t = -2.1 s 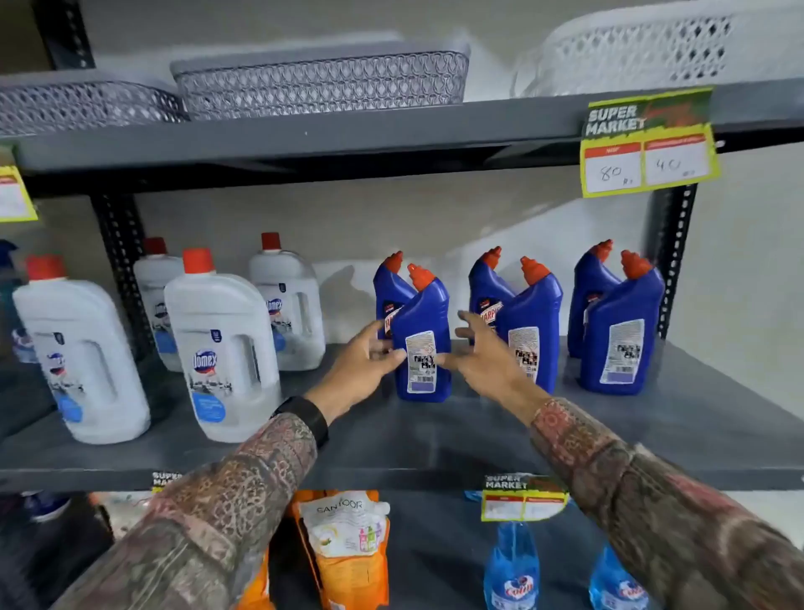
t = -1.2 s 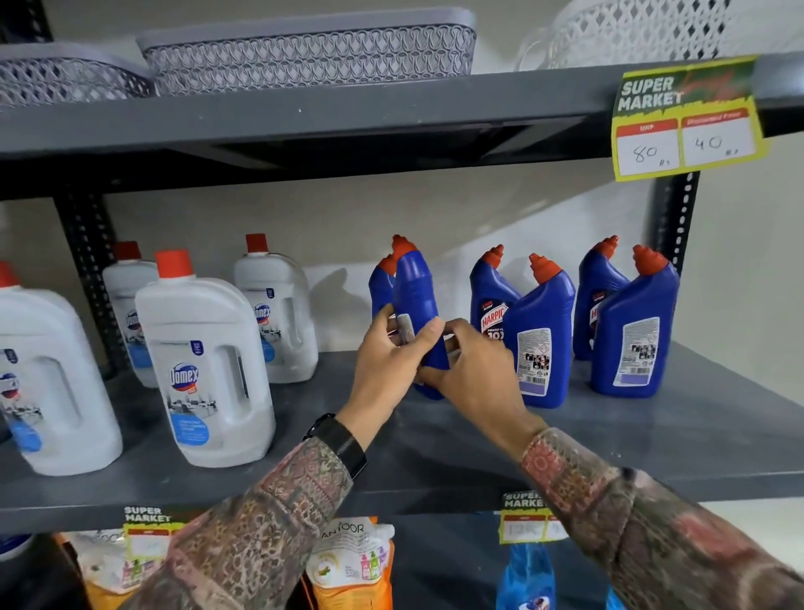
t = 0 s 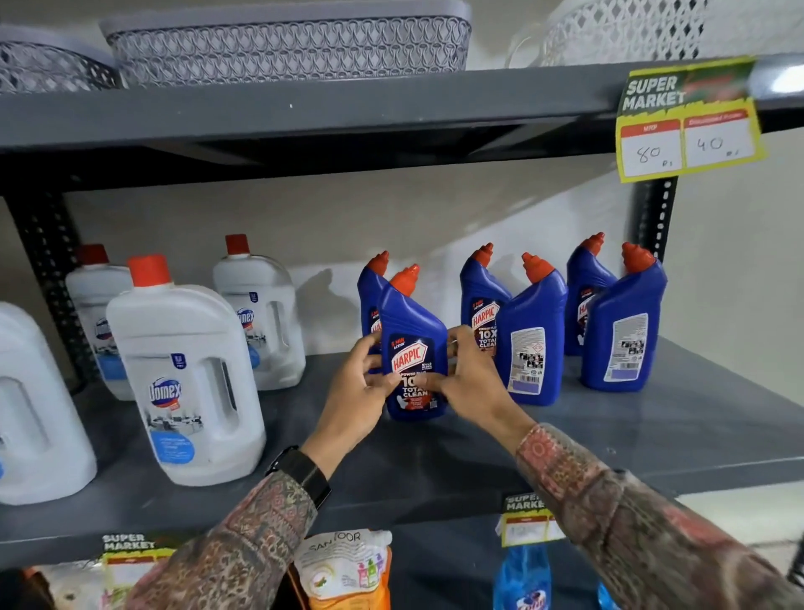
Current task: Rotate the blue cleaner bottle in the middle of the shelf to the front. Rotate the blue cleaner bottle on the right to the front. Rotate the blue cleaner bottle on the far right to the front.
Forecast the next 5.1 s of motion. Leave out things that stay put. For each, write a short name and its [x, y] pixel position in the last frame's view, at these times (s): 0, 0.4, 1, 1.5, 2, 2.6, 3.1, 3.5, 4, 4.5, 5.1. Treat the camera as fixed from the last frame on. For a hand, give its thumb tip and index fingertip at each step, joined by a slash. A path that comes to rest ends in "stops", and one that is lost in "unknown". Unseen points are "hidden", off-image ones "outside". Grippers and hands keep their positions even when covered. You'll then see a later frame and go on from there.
blue Harpic cleaner bottle: [531, 337] [531, 337] [531, 335] [537, 315] [535, 313] [535, 324] [536, 337] stops
blue Harpic cleaner bottle: [623, 325] [623, 325] [623, 325] [623, 325] [623, 325] [623, 325] [623, 325] [623, 325] [633, 316] [661, 305] [655, 311]
left hand: [395, 375]/[387, 332] [375, 357]/[361, 329] [517, 345]/[493, 320] [535, 324]/[503, 305] [552, 322]/[542, 310] [524, 332]/[519, 311] [521, 344]/[501, 316] [643, 347]/[609, 305] [631, 329]/[596, 309] [680, 308]/[664, 290] [651, 312]/[655, 293]
right hand: [414, 378]/[438, 343] [453, 372]/[469, 333] [541, 363]/[547, 332] [541, 357]/[553, 329] [541, 385]/[537, 311] [546, 357]/[554, 318] [549, 377]/[559, 329] [653, 343]/[671, 303] [642, 356]/[656, 332] [672, 373]/[667, 293] [668, 339]/[674, 297]

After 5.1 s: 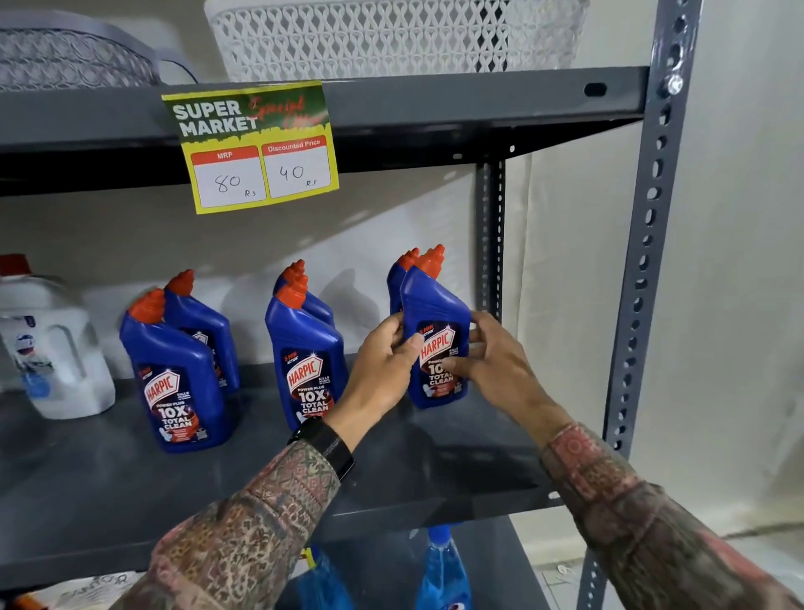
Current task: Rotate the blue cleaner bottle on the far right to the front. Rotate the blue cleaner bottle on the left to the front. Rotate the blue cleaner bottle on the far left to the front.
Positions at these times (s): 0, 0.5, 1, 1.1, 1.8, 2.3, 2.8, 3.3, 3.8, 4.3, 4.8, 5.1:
blue Harpic cleaner bottle: [308, 361] [308, 361] [308, 361] [308, 361] [308, 361] [308, 361] [308, 361] [311, 365] [282, 401] [270, 401] stops
blue Harpic cleaner bottle: [435, 333] [433, 340] [441, 368] [442, 374] [447, 378] [438, 380] [445, 382] stops
left hand: [418, 336]/[425, 316] [427, 374]/[423, 351] [421, 425]/[422, 394] [422, 433]/[422, 403] [425, 437]/[414, 394] [419, 449]/[413, 408] [343, 453]/[352, 429] [296, 410]/[296, 371] [264, 450]/[254, 407] [249, 461]/[237, 406] [257, 467]/[234, 413] [241, 477]/[232, 417]
right hand: [445, 363]/[461, 318] [439, 380]/[449, 348] [455, 436]/[462, 390] [457, 444]/[465, 399] [467, 438]/[478, 394] [463, 443]/[472, 407] [429, 466]/[435, 451] [310, 402]/[325, 362] [288, 446]/[311, 400] [284, 461]/[316, 405] [296, 466]/[316, 418] [297, 470]/[319, 431]

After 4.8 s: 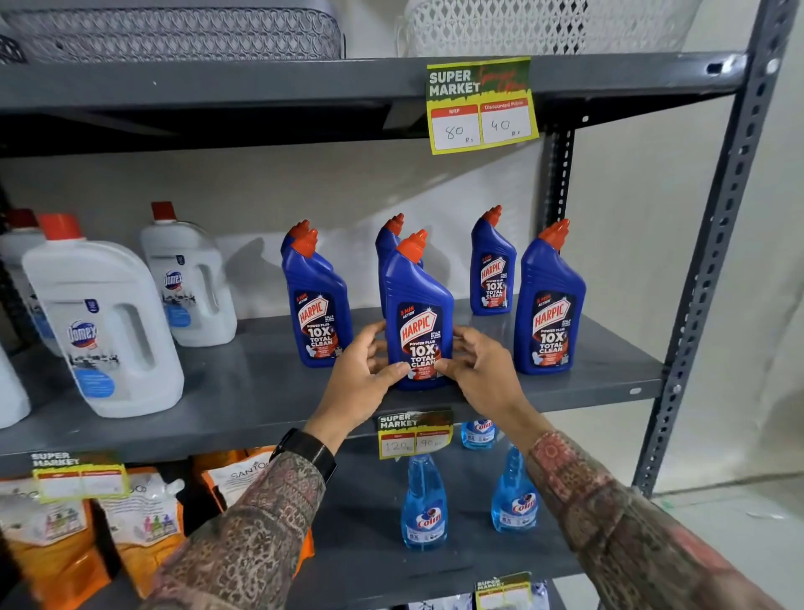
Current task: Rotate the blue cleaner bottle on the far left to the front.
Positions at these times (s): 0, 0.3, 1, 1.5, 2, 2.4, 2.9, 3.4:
blue Harpic cleaner bottle: [318, 306] [318, 306] [319, 306] [313, 325] [293, 326] [289, 329] stops
left hand: [408, 364]/[394, 321] [402, 369]/[387, 326] [308, 348]/[300, 317] [293, 367]/[289, 334] [260, 359]/[253, 331] [275, 370]/[263, 335] [276, 374]/[260, 332] [273, 374]/[256, 335]
right hand: [435, 366]/[443, 333] [442, 366]/[457, 337] [325, 331]/[340, 306] [320, 357]/[336, 327] [305, 367]/[327, 334] [300, 369]/[323, 334] [308, 371]/[327, 333] [304, 378]/[325, 339]

